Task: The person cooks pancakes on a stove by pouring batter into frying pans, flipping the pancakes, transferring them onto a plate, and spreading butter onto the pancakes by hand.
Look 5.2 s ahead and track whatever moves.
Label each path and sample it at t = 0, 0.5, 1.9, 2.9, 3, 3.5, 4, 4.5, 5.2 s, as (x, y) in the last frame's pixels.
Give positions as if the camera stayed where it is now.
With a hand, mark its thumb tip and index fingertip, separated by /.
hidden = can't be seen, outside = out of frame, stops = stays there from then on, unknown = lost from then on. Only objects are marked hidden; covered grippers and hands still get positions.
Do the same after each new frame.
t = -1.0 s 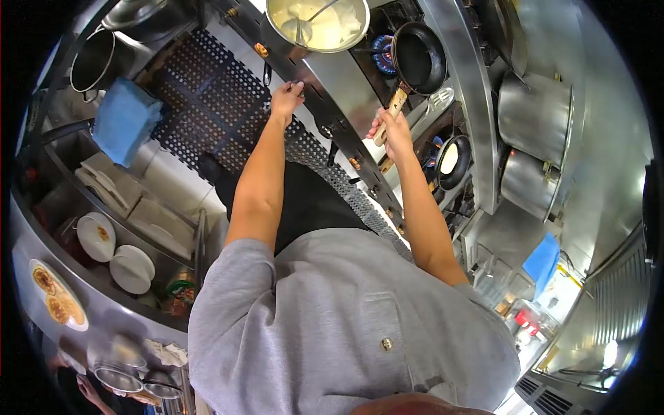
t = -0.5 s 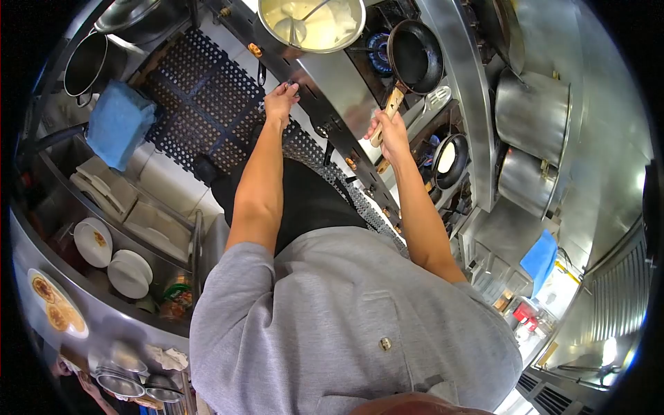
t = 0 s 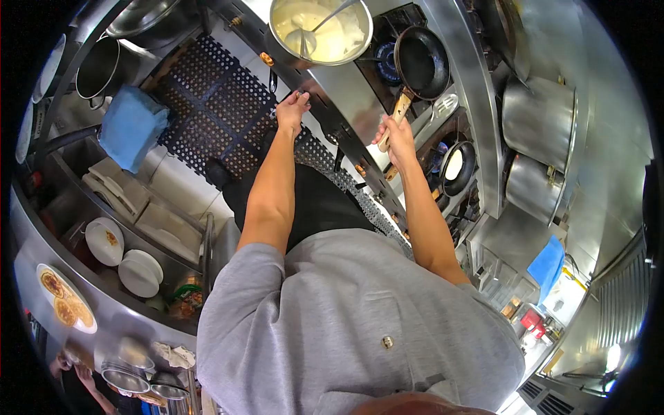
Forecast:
yellow block of butter: hidden (130, 353) (129, 352) (72, 301) (66, 295) (67, 299) (63, 297) (62, 297) (68, 296)
left hand: (308, 94)/(299, 93) (234, 148)/(215, 140) (121, 352)/(134, 367) (89, 317)/(97, 312) (89, 317)/(96, 312) (87, 312)/(90, 307) (87, 313)/(89, 307) (87, 312)/(89, 306) (77, 298)/(78, 288)
right hand: (384, 115)/(386, 118) (410, 89)/(414, 78) (102, 360)/(98, 360) (66, 309)/(71, 314) (61, 305)/(67, 309) (56, 303)/(65, 311) (58, 306)/(65, 311) (55, 300)/(61, 310) (62, 305)/(67, 310)

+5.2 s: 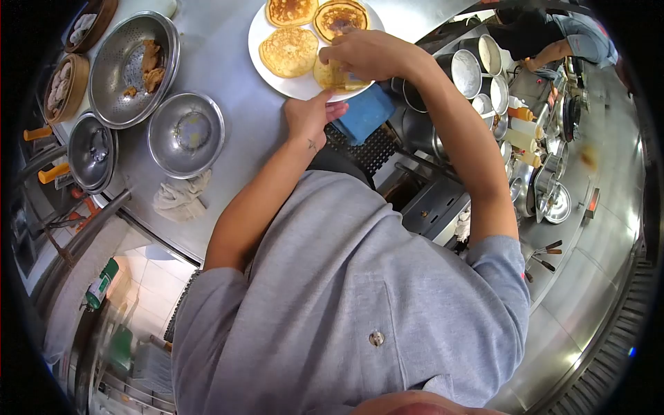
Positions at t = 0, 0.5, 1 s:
yellow block of butter: (343, 76) (356, 64) (343, 60)
right hand: (350, 65)/(330, 56) (359, 56)/(342, 45) (354, 52)/(330, 42)

